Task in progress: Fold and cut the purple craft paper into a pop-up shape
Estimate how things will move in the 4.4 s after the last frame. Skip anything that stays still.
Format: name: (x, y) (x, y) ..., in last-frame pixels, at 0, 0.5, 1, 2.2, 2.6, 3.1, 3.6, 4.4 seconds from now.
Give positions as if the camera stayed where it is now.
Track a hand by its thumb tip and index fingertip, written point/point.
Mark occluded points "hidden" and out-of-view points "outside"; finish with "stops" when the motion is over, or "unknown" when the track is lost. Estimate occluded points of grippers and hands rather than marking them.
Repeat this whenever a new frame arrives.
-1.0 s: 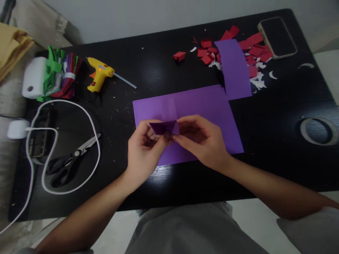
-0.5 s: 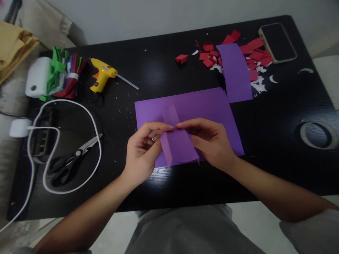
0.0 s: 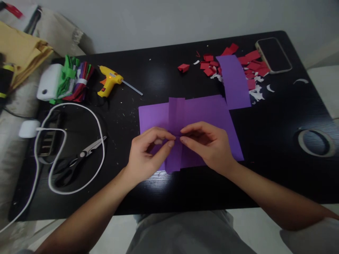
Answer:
left hand: (172, 143)/(173, 140) (173, 142)/(164, 134) (173, 137)/(169, 136) (175, 139)/(171, 136) (175, 139)/(171, 136) (175, 141)/(171, 139) (175, 139)/(170, 141) (172, 137)/(169, 138)
right hand: (179, 139)/(182, 133) (176, 142)/(182, 136) (176, 139)/(182, 135) (176, 140)/(181, 137) (175, 142)/(182, 137) (175, 141)/(182, 140) (176, 141)/(181, 138) (175, 140)/(181, 136)

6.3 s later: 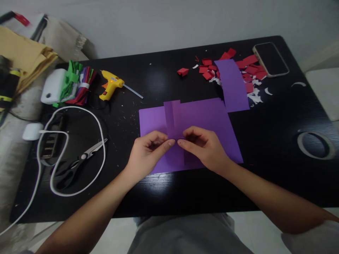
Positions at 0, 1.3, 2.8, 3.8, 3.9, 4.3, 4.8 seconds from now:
folded purple paper strip: (175, 132) (181, 135) (178, 134) (174, 132) stops
right hand: (174, 144)/(182, 141) (172, 144)/(196, 150) (174, 141)/(189, 147) (176, 141)/(179, 139) stops

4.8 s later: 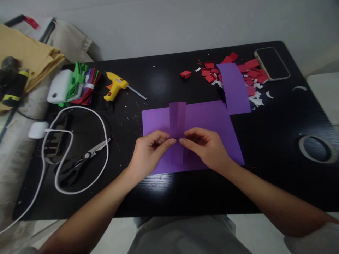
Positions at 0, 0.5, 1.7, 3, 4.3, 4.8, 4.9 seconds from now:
folded purple paper strip: (177, 133) (186, 125) (168, 135) (182, 150) (177, 133) stops
left hand: (175, 140)/(171, 143) (178, 146)/(172, 145) (178, 143)/(173, 144) (181, 148)/(173, 130) (169, 141)/(172, 137) (172, 144)/(177, 140) (172, 144)/(177, 139)
right hand: (177, 144)/(183, 138) (187, 130)/(191, 130) (175, 147)/(177, 143) (179, 149)/(181, 141) (182, 138)/(180, 123) (183, 136)/(189, 132) (183, 136)/(189, 134)

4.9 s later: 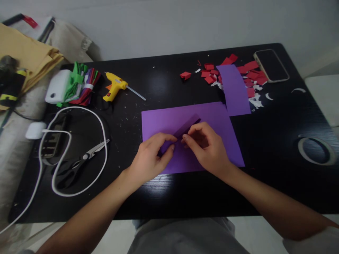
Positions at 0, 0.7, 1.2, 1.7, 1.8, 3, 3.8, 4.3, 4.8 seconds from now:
folded purple paper strip: (179, 133) (180, 133) (178, 131) (179, 128) (179, 129) (183, 138) (184, 142) (181, 140) (178, 140)
left hand: (172, 146)/(176, 141) (170, 144)/(174, 139) (169, 141)/(173, 140) (173, 142)/(176, 137) (173, 143)/(177, 137) (171, 144)/(180, 142) (171, 146)/(168, 144) (173, 144)/(172, 139) (176, 146)/(172, 140)
right hand: (183, 137)/(189, 136) (183, 143)/(175, 142) (182, 147)/(178, 147) (176, 143)/(179, 143) (176, 143)/(180, 144) (179, 142)/(179, 142) (181, 142)/(177, 141) (179, 145)/(176, 136) (177, 147)/(176, 139)

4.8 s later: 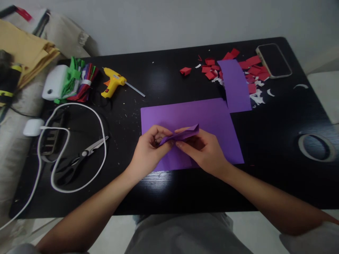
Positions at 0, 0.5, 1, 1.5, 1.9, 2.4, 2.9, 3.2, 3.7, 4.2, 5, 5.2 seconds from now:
folded purple paper strip: (177, 136) (175, 136) (174, 136) (176, 142) (171, 137) (170, 143) (189, 149) (191, 154) (182, 145) (179, 139) (179, 142) (178, 141)
left hand: (175, 143)/(171, 136) (175, 140)/(172, 138) (176, 140)/(171, 137) (172, 144)/(171, 138) (175, 141)/(171, 139) (173, 141)/(170, 137) (169, 149)/(176, 143) (170, 151)/(177, 148) (173, 144)/(171, 140) (177, 144)/(171, 140) (175, 143)/(172, 138) (174, 142)/(172, 137)
right hand: (176, 143)/(176, 135) (177, 143)/(174, 136) (177, 145)/(176, 136) (177, 146)/(174, 137) (175, 147)/(174, 138) (176, 146)/(176, 135) (183, 147)/(179, 139) (183, 151)/(180, 141) (179, 146)/(178, 136) stops

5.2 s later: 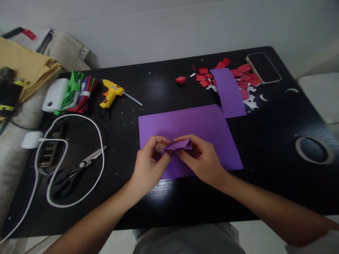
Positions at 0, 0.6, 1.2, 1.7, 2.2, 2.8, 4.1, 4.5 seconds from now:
folded purple paper strip: (176, 149) (179, 149) (183, 155) (180, 159) (180, 163) (177, 158) (170, 154) (174, 155)
left hand: (172, 150)/(170, 145) (173, 152)/(171, 145) (172, 155)/(174, 150) (167, 147)/(168, 136) (164, 148)/(170, 135) (162, 145)/(159, 139) (167, 152)/(165, 138) (165, 155)/(165, 139)
right hand: (177, 151)/(174, 142) (176, 149)/(174, 144) (181, 150)/(179, 144) (177, 149)/(182, 153) (179, 153)/(179, 154) (177, 151)/(177, 153) (178, 152)/(170, 146) (180, 150)/(170, 147)

